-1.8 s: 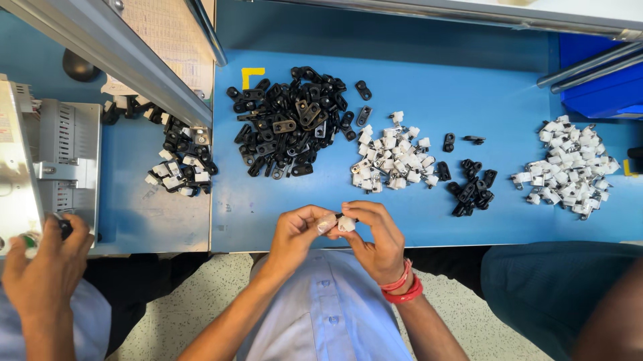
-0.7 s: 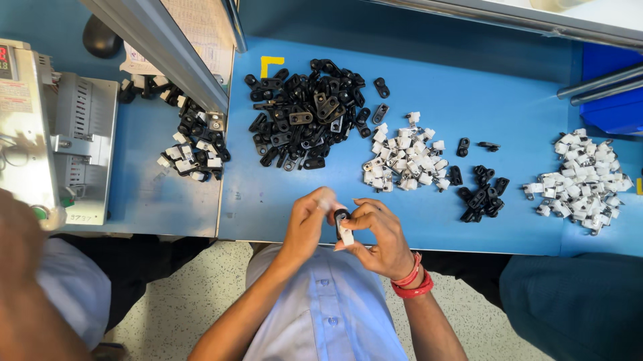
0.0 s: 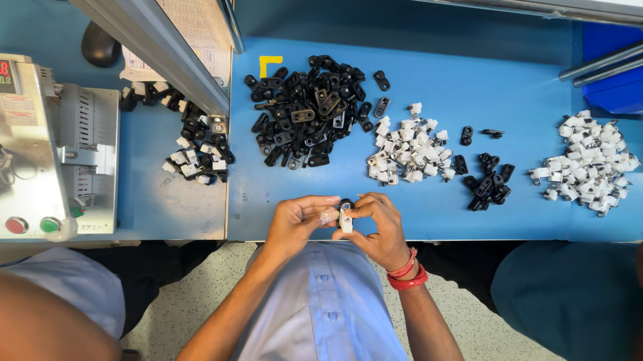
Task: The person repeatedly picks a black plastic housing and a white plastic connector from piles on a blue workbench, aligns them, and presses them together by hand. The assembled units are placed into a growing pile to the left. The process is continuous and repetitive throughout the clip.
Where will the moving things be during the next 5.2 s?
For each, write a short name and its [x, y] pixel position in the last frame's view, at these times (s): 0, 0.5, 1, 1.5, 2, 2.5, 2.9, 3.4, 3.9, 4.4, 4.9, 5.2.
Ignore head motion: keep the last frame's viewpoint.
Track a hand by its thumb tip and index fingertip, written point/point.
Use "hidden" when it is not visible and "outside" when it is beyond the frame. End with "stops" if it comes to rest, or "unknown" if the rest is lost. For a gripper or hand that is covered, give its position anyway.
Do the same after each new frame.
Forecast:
white plastic connector: [346, 223] [353, 219] [287, 178] hidden hidden hidden hidden hidden hidden hidden hidden hidden
black plastic housing: [346, 208] [356, 206] [281, 183] hidden hidden hidden hidden hidden hidden hidden hidden hidden
white plastic connector: hidden hidden hidden [349, 187] [365, 204] [358, 220] [356, 218] [363, 223] [366, 231] [372, 232] [352, 241] [338, 246]
black plastic housing: hidden hidden hidden hidden [350, 207] [344, 227] [355, 226] [354, 226] [353, 239] [358, 228] [346, 229] [334, 229]
left hand: [332, 213]/[338, 200] [337, 212]/[342, 198] [274, 195]/[280, 176] [310, 180]/[312, 165] [345, 197]/[343, 188] [336, 214]/[345, 218] [337, 227]/[336, 218] [344, 218]/[356, 221] [335, 230]/[340, 228] [338, 219]/[354, 227] [334, 223]/[340, 221] [321, 214]/[336, 219]
right hand: [334, 235]/[354, 213] [338, 230]/[363, 212] [347, 208]/[357, 184] [344, 192]/[350, 183] [361, 209]/[364, 196] [360, 223]/[356, 210] [362, 222]/[353, 205] [363, 229]/[368, 216] [363, 234]/[372, 220] [368, 229]/[385, 224] [341, 252]/[352, 231] [320, 258]/[342, 233]

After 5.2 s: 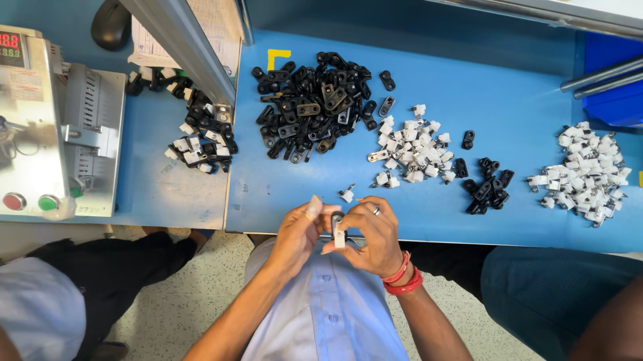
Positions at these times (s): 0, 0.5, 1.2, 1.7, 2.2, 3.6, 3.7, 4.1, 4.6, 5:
white plastic connector: [340, 238] [356, 229] [367, 210] hidden hidden hidden hidden hidden hidden hidden
black plastic housing: [337, 222] [352, 214] [354, 204] hidden hidden hidden hidden hidden hidden hidden
white plastic connector: [348, 196] [348, 196] hidden hidden [357, 198] [367, 205] [367, 205] [359, 213] [371, 206] [370, 209]
left hand: [323, 207]/[338, 213] [334, 220]/[347, 207] [340, 219]/[347, 192] [221, 157]/[211, 133] [273, 160]/[270, 147] [356, 218]/[352, 203] [355, 217]/[351, 201] [343, 212]/[352, 205] [341, 216]/[352, 203] [349, 206]/[354, 206]
right hand: [321, 249]/[344, 225] [340, 246]/[359, 222] [355, 219]/[364, 202] [339, 206]/[335, 190] [354, 208]/[352, 191] [365, 212]/[368, 195] [365, 211]/[370, 194] [355, 218]/[367, 208] [364, 209]/[382, 202] [362, 210]/[375, 200]

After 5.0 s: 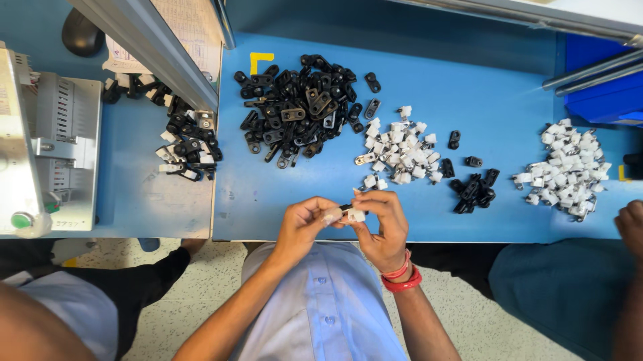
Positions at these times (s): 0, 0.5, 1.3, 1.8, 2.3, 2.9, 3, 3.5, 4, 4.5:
white plastic connector: [357, 216] [337, 221] [351, 234] [343, 230] [347, 224] [334, 212] [319, 210] [228, 164] hidden hidden
black plastic housing: [346, 208] [331, 211] [346, 218] [341, 214] [345, 209] [325, 208] [311, 209] [218, 161] hidden hidden
white plastic connector: [370, 182] [370, 182] [370, 182] [370, 182] [370, 182] [370, 182] [370, 182] [362, 195] [349, 201] [336, 208]
black plastic housing: hidden hidden hidden hidden hidden hidden hidden hidden [310, 186] [321, 205]
left hand: [336, 213]/[341, 212] [320, 207]/[326, 208] [338, 225]/[342, 216] [328, 225]/[334, 211] [332, 211]/[337, 210] [319, 213]/[323, 196] [300, 212]/[306, 197] [227, 164]/[218, 148] [305, 197]/[301, 170] [316, 214]/[313, 197]
right hand: [349, 217]/[361, 206] [330, 230]/[346, 216] [339, 250]/[352, 225] [327, 246]/[345, 221] [334, 238]/[351, 216] [330, 221]/[329, 196] [329, 224]/[333, 193] [349, 199]/[361, 188] [348, 208]/[358, 186] [336, 216]/[348, 193]

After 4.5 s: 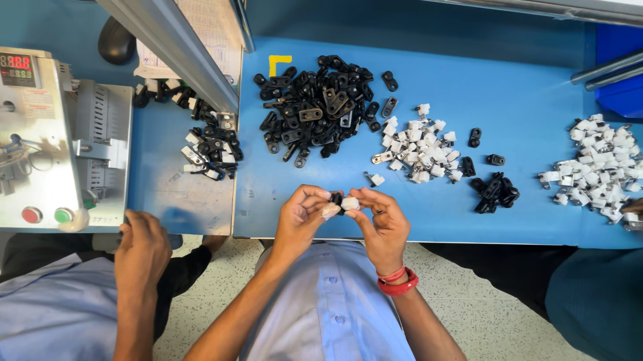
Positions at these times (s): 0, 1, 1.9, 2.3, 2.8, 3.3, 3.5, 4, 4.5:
white plastic connector: [351, 204] [352, 234] [374, 235] [377, 227] [374, 219] [367, 240] [365, 238] [372, 231] [369, 228]
black plastic housing: [337, 201] [347, 241] [363, 226] [362, 223] [359, 209] [358, 224] [359, 220] [367, 213] [365, 211]
left hand: [332, 210]/[328, 193] [335, 243]/[335, 230] [355, 233]/[357, 236] [348, 234]/[353, 233] [344, 216]/[349, 208] [339, 218]/[348, 215] [348, 226]/[354, 218] [346, 222]/[353, 210] [345, 223]/[354, 209]
right hand: [351, 212]/[363, 189] [354, 240]/[358, 226] [362, 242]/[376, 228] [357, 236]/[378, 215] [359, 223]/[378, 215] [353, 259]/[367, 231] [350, 257]/[365, 227] [352, 247]/[376, 220] [350, 244]/[372, 219]

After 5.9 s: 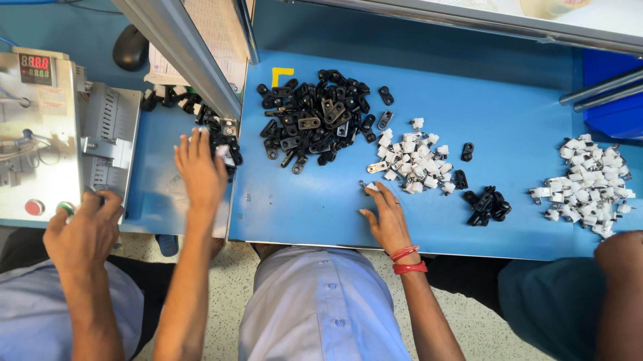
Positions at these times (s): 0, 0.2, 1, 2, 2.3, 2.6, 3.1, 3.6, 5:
white plastic connector: [371, 188] [356, 199] [354, 203] [350, 208] [353, 217] [356, 218] [364, 223] [353, 234] [362, 210]
black plastic housing: hidden hidden [343, 205] [341, 206] [349, 208] [352, 212] [354, 212] [345, 221] [352, 207]
left hand: [214, 150]/[204, 129] [272, 172]/[265, 160] [337, 220]/[336, 194] [330, 219]/[333, 207] [335, 217]/[344, 204] [341, 217]/[346, 219] [344, 215]/[350, 213] [337, 212]/[343, 217] [343, 214]/[350, 196]
right hand: [363, 211]/[368, 188] [355, 212]/[355, 195] [352, 209]/[357, 194] [349, 215]/[351, 200] [354, 226]/[363, 210] [351, 224]/[367, 215] [360, 222]/[369, 214] [342, 247]/[356, 225] [356, 218]/[363, 194]

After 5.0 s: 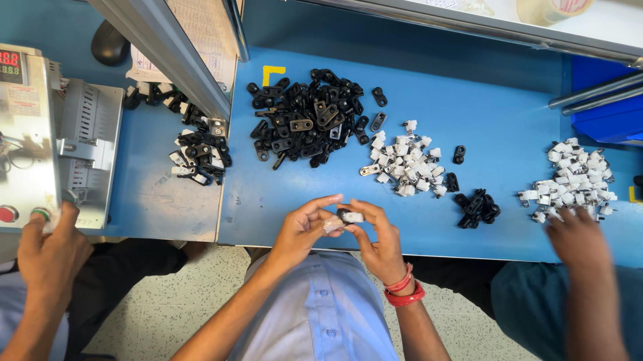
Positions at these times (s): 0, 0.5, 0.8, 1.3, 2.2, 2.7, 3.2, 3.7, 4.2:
white plastic connector: hidden hidden [353, 195] [343, 204] [355, 256] [344, 228] [355, 233] [368, 229] [355, 238]
black plastic housing: hidden hidden hidden [331, 201] [335, 259] [335, 225] [348, 226] [354, 226] [345, 224]
left hand: [334, 221]/[341, 202] [214, 163]/[209, 141] [278, 173]/[262, 150] [326, 218]/[328, 193] [334, 239]/[346, 246] [328, 236]/[327, 223] [336, 231]/[341, 232] [342, 236]/[345, 230] [329, 227]/[333, 221]
right hand: [347, 226]/[355, 202] [372, 177]/[378, 166] [357, 199]/[359, 191] [337, 210]/[345, 196] [362, 257]/[357, 255] [343, 236]/[345, 212] [354, 239]/[363, 227] [361, 233]/[373, 218] [341, 242]/[364, 234]

